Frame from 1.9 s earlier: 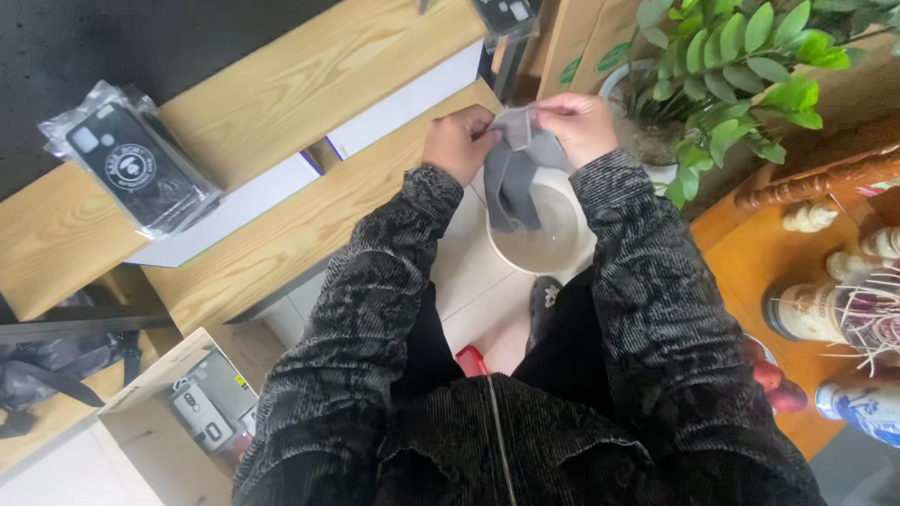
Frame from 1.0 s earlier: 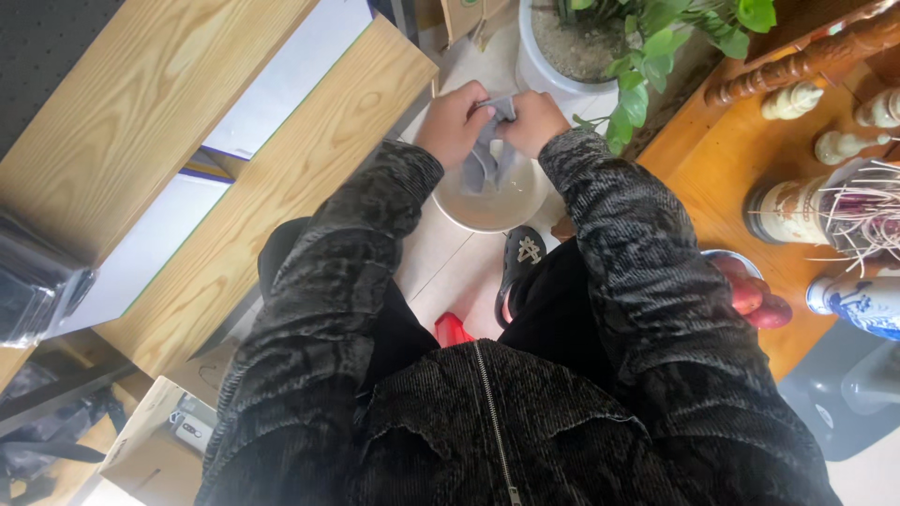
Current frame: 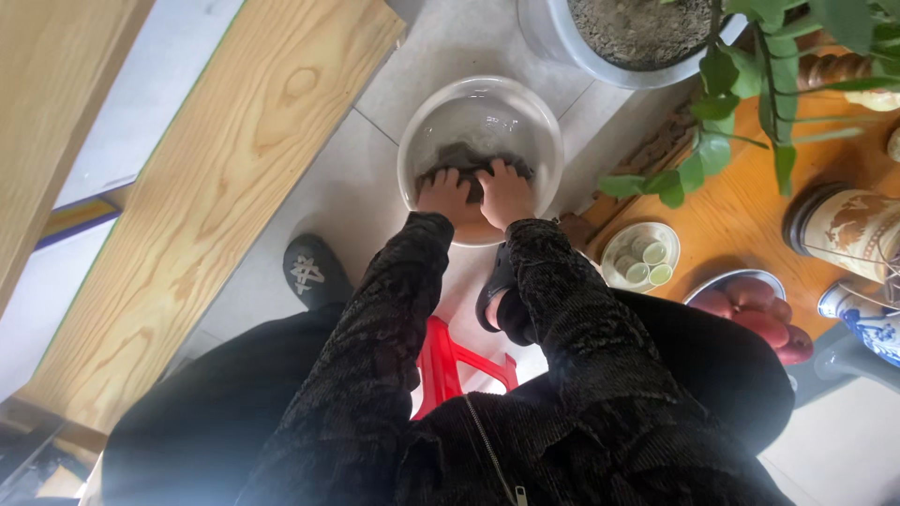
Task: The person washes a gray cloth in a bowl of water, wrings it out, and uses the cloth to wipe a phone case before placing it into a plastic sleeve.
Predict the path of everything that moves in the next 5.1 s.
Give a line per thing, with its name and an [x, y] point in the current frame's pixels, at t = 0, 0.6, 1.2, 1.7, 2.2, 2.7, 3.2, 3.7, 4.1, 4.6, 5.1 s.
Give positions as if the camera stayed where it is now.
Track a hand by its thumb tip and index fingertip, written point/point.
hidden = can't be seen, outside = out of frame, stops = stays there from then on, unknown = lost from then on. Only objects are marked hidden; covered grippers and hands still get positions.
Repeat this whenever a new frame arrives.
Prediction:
gray cloth: [474, 166] [465, 171] [414, 205] [390, 226] [390, 224] [379, 209] [384, 220] [388, 229] [394, 222] [384, 216] [379, 215]
left hand: [466, 200]/[463, 190] [444, 195]/[440, 172] [399, 229]/[391, 198] [383, 240]/[367, 218] [380, 247]/[368, 236] [378, 192]/[392, 196] [384, 209]/[394, 209] [373, 235]/[356, 226] [382, 234]/[375, 233] [383, 209]/[397, 212] [376, 211]/[384, 214]
right hand: [486, 193]/[484, 179] [504, 160]/[515, 140] [442, 210]/[450, 184] [414, 250]/[419, 219] [406, 233]/[402, 212] [373, 202]/[374, 213] [379, 208]/[386, 216] [399, 215]/[415, 206] [395, 199]/[408, 197] [381, 201]/[387, 211] [373, 214]/[379, 228]

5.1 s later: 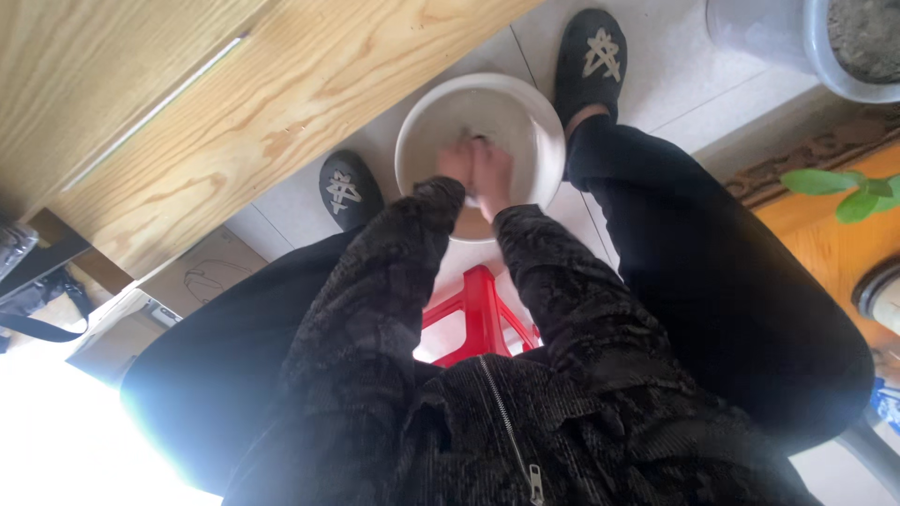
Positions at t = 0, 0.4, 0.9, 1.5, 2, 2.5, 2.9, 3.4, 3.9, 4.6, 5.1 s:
gray cloth: [474, 146] [480, 170] [485, 163] [480, 156] [485, 149] [482, 140] [479, 157] [477, 169] [483, 141] [486, 160] [480, 163]
left hand: [469, 142]/[470, 149] [443, 167]/[432, 157] [448, 173]/[438, 166] [457, 169]/[451, 165] [463, 135]/[455, 145] [488, 145]/[494, 157] [467, 148]/[452, 141] [454, 168]/[454, 160] [483, 131]/[476, 129] [488, 137]/[487, 144] [471, 183]/[479, 146]
right hand: [479, 141]/[474, 159] [499, 164]/[521, 137] [518, 177]/[528, 161] [492, 182]/[505, 172] [504, 130]/[500, 143] [510, 118]/[499, 143] [492, 151]/[499, 161] [505, 166]/[506, 163] [494, 144]/[489, 147] [494, 143]/[483, 162] [485, 186]/[481, 157]

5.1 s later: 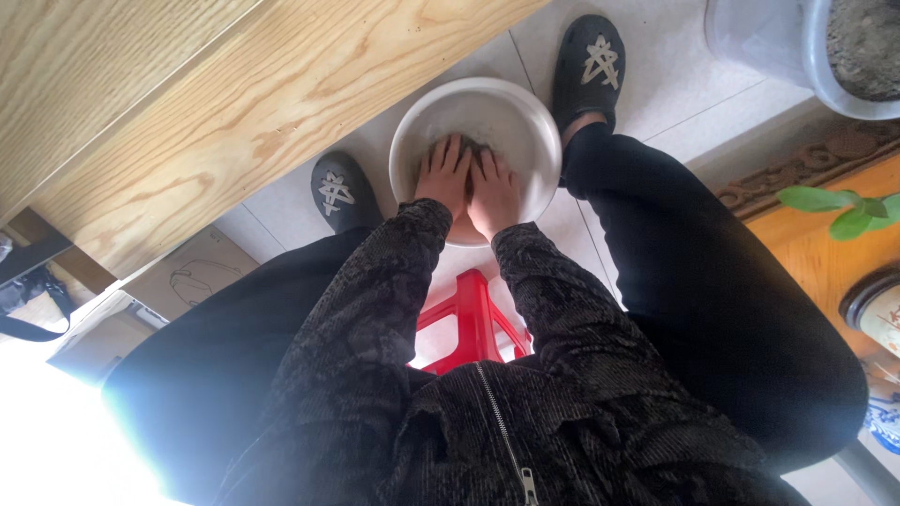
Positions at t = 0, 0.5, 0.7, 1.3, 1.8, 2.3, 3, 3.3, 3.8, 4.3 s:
gray cloth: [470, 163] [474, 161] [479, 164] [473, 156] [476, 154] [473, 170] [497, 211] [508, 201] [482, 171] [468, 186]
left hand: [460, 184]/[469, 146] [457, 151]/[455, 148] [465, 145]/[464, 152] [462, 183]/[462, 158] [452, 189]/[455, 163] [456, 188]/[455, 161] [485, 184]/[481, 169] [474, 186]/[464, 159] [473, 171]/[482, 141] [460, 178]/[440, 135]
right hand: [474, 187]/[470, 157] [494, 151]/[490, 156] [499, 152]/[489, 160] [478, 174]/[480, 157] [481, 165]/[481, 161] [490, 164]/[492, 162] [547, 298]/[524, 292] [582, 259]/[562, 242] [502, 201]/[521, 164] [498, 198]/[491, 202]

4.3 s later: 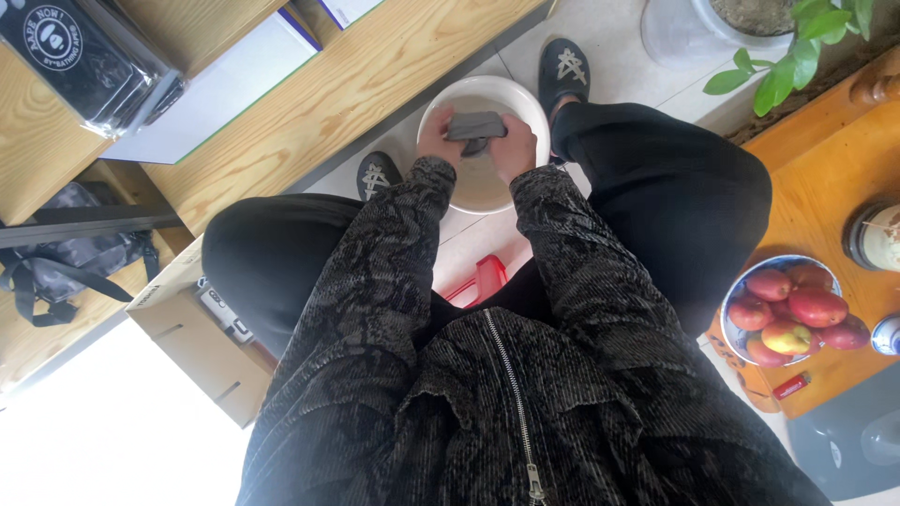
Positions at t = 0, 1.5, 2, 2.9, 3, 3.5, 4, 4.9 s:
gray cloth: [475, 129] [482, 143] [482, 139] [481, 142] [486, 144] [474, 146] [479, 139] [489, 156]
left hand: [470, 131]/[453, 99] [480, 140]/[482, 124] [476, 140]/[471, 143] [476, 146]/[486, 118] [484, 159]/[495, 122] [472, 150]/[466, 149] [477, 147]/[478, 144] [490, 155]/[493, 127]
right hand: [499, 129]/[493, 132] [477, 168]/[479, 161] [479, 137]/[488, 140] [482, 148]/[486, 150] [482, 160]/[484, 157] [462, 152]/[478, 150] [483, 132]/[492, 139] [480, 173]/[491, 170]

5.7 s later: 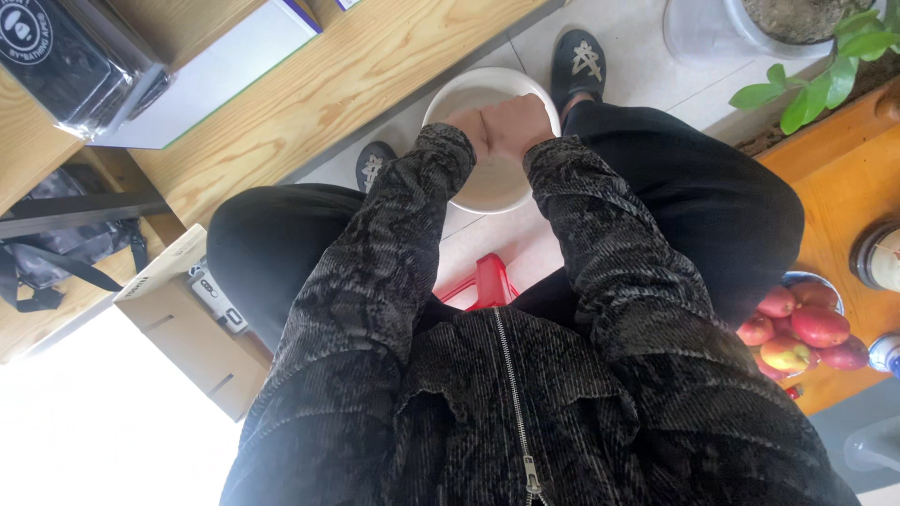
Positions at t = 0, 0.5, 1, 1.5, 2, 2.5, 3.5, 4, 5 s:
gray cloth: [487, 129] [500, 123] [489, 143] [485, 126] [488, 114] [486, 111] [519, 139] [518, 109] [515, 6]
left hand: [491, 134]/[488, 124] [482, 145]/[503, 101] [484, 147]/[479, 136] [483, 143]/[480, 142] [494, 146]/[491, 136] [488, 144]/[489, 134] [518, 175]/[521, 84] [527, 110]/[517, 89] [454, 13]/outside
right hand: [491, 130]/[499, 131] [512, 131]/[516, 126] [480, 163]/[483, 152] [494, 124]/[498, 127] [502, 119]/[506, 108] [505, 119]/[508, 111] [532, 93]/[542, 122] [536, 62]/[575, 79] [475, 90]/outside

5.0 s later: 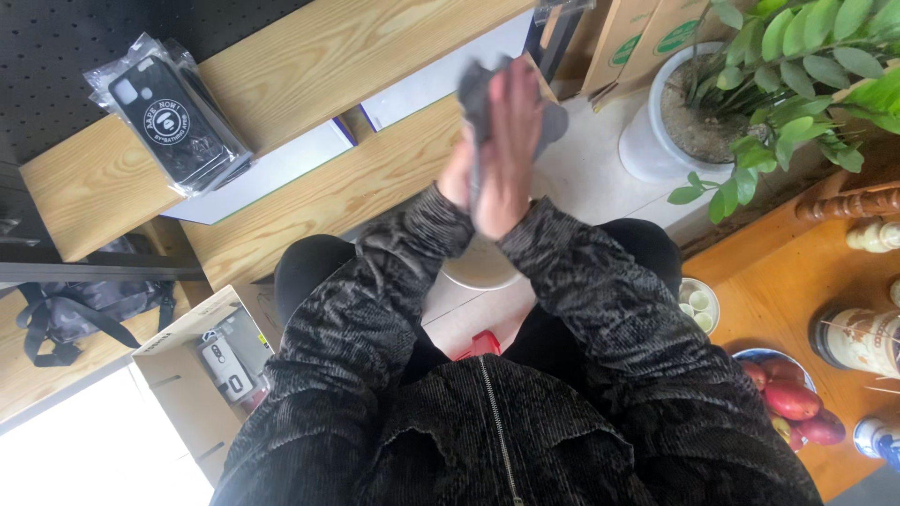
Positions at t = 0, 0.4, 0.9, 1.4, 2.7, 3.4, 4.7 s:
gray cloth: [503, 112] [489, 114] [398, 104] [369, 68] [342, 85] [273, 165] [252, 196]
white plastic bowl: [485, 239] [485, 239] [485, 239] [489, 224] [570, 175] [500, 181] [500, 181]
left hand: [465, 118]/[511, 96] [466, 132]/[479, 148] [366, 75]/[405, 99] [339, 47]/[361, 88] [321, 74]/[358, 105] [219, 155]/[275, 127] [289, 227]/[291, 219]
right hand: [478, 152]/[511, 81] [458, 193]/[461, 187] [477, 139]/[476, 142] [434, 252]/[425, 247] [512, 219]/[513, 222] [332, 82]/[322, 109] [263, 240]/[245, 205]

